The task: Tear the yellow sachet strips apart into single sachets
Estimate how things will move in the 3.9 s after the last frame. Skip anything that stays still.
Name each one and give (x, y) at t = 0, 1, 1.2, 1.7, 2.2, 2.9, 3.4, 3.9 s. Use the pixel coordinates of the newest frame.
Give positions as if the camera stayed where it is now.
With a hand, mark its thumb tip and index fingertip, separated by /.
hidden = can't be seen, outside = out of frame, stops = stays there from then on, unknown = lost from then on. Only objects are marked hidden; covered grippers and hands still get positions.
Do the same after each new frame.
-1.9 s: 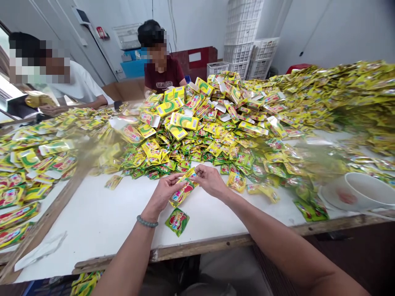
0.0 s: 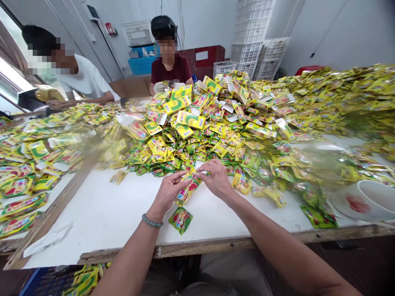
yellow printed carton: (187, 188) (185, 179) (183, 181) (186, 186) (187, 188) (182, 185) (165, 200) hidden
left hand: (193, 181)/(191, 172) (186, 172)/(178, 163) (187, 174)/(180, 164) (187, 174)/(182, 168) (190, 176)/(182, 170) (184, 172)/(179, 168) (173, 187)/(168, 179) (132, 223)/(125, 222)
right hand: (194, 172)/(195, 174) (189, 174)/(189, 166) (189, 175)/(187, 171) (192, 173)/(189, 169) (191, 173)/(190, 173) (187, 180)/(183, 168) (185, 182)/(180, 173) (213, 154)/(213, 151)

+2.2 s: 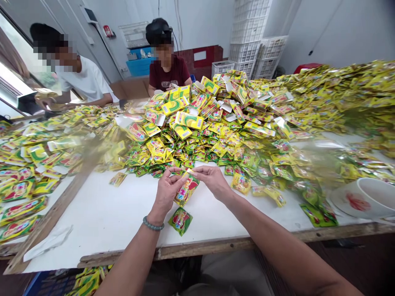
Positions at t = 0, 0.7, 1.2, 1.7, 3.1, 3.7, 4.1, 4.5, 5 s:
yellow printed carton: (186, 188) (181, 185) (164, 201) hidden hidden hidden hidden hidden hidden
green sachet: (180, 220) (180, 220) (180, 220) (180, 220) (188, 188) (198, 173) (193, 176) (215, 158) hidden
yellow sachet: hidden hidden hidden hidden (192, 180) (202, 168) (198, 172) (216, 153) (202, 167)
yellow printed carton: (137, 132) (137, 132) (137, 132) (137, 132) (137, 132) (136, 129) (163, 154) (191, 181) (192, 187)
left hand: (188, 177)/(180, 171) (182, 173)/(178, 169) (172, 188)/(166, 179) (132, 224)/(125, 224) (191, 178)/(186, 174) (156, 131)/(146, 128) unknown
right hand: (189, 174)/(189, 173) (186, 180)/(181, 168) (184, 182)/(179, 174) (212, 154)/(212, 151) (191, 176)/(198, 175) (199, 167)/(204, 172) (196, 173)/(200, 176) (208, 154)/(211, 157) (202, 167)/(206, 169)

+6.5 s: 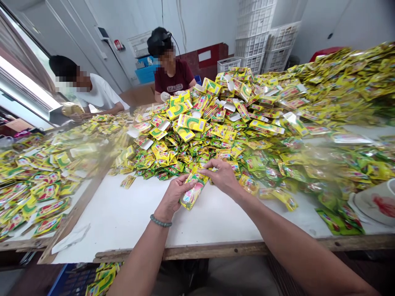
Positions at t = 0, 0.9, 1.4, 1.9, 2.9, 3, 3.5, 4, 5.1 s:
yellow printed carton: (192, 192) (191, 185) (188, 185) (189, 187) (190, 188) (188, 188) (180, 196) hidden hidden
yellow and green sachet bunch: hidden hidden hidden hidden hidden hidden hidden (208, 179) (199, 179)
left hand: (199, 182)/(198, 178) (196, 179)/(191, 170) (190, 174)/(184, 165) (193, 177)/(186, 169) (191, 176)/(185, 171) (188, 175)/(183, 171) (186, 181)/(180, 172) unknown
right hand: (199, 167)/(204, 171) (195, 172)/(195, 174) (193, 174)/(191, 173) (196, 174)/(198, 179) (195, 172)/(194, 179) (195, 173)/(191, 179) (188, 181)/(183, 181) (212, 184)/(210, 182) (200, 171)/(204, 177)

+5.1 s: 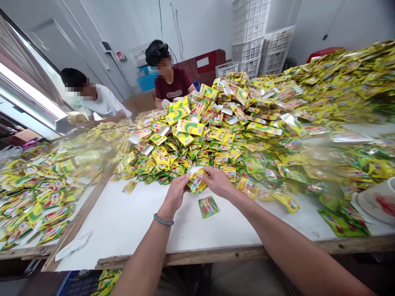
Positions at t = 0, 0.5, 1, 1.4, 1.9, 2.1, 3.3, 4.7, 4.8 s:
yellow and green sachet bunch: (197, 183) (201, 177) (200, 176) (195, 181) (198, 175) (199, 173) (197, 177) hidden hidden
yellow printed carton: hidden (156, 129) (150, 134) (182, 176) (188, 169) (187, 180) (191, 194) (189, 190) (190, 186)
left hand: (194, 174)/(195, 182) (172, 147)/(165, 140) (156, 137)/(148, 132) (183, 183)/(182, 175) (190, 172)/(187, 169) (190, 174)/(188, 170) (195, 180)/(194, 178) (192, 179)/(187, 171) (193, 180)/(188, 169)
right hand: (199, 175)/(203, 180) (200, 170)/(202, 178) (200, 169)/(202, 177) (196, 176)/(193, 174) unknown

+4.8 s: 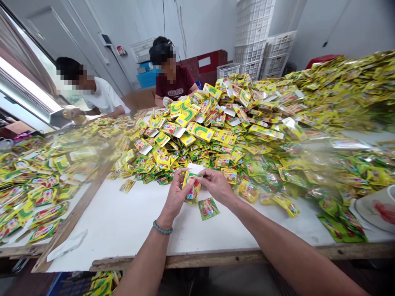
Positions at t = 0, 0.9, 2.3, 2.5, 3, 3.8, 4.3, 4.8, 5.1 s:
green sachet: (208, 209) (208, 209) (208, 209) (208, 209) (208, 209) (208, 209) (206, 201) (203, 182) (204, 178)
yellow printed carton: hidden hidden (198, 180) (198, 180) (196, 183) (191, 197) (184, 193) (190, 197) (191, 197)
yellow sachet: hidden hidden hidden (223, 163) (219, 171) (204, 182) (193, 177) hidden hidden
right hand: (194, 178)/(196, 179) (196, 180)/(192, 179) (206, 175)/(202, 167) (227, 168)/(223, 166) (220, 173)/(218, 171) (205, 177)/(205, 174) (204, 203)/(207, 200) (204, 182)/(204, 181) (206, 172)/(209, 172)

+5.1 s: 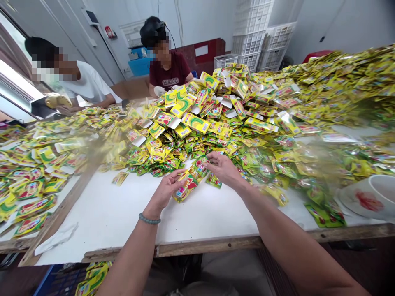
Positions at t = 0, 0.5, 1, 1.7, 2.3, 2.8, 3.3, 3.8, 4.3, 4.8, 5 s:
yellow printed carton: (185, 188) (186, 187) (186, 186) (182, 180) (183, 180) (183, 186) (185, 187) (180, 185) (160, 202) hidden hidden
green sachet: hidden hidden hidden hidden hidden hidden hidden hidden hidden (203, 196) (197, 202)
left hand: (188, 180)/(187, 170) (187, 180)/(187, 170) (190, 177)/(189, 170) (181, 170)/(179, 162) (185, 172)/(179, 162) (184, 173)/(178, 168) (186, 174)/(186, 168) (179, 169)/(179, 165) (169, 188)/(169, 178) (101, 226)/(105, 221) (166, 184)/(166, 182)
right hand: (201, 163)/(203, 164) (197, 172)/(200, 171) (195, 172)/(192, 173) (189, 169)/(186, 172) (191, 168)/(188, 173) (189, 170)/(188, 176) (192, 175)/(188, 175) (185, 176)/(180, 170) (191, 170)/(188, 165) (197, 172)/(191, 171) (193, 169)/(191, 166)

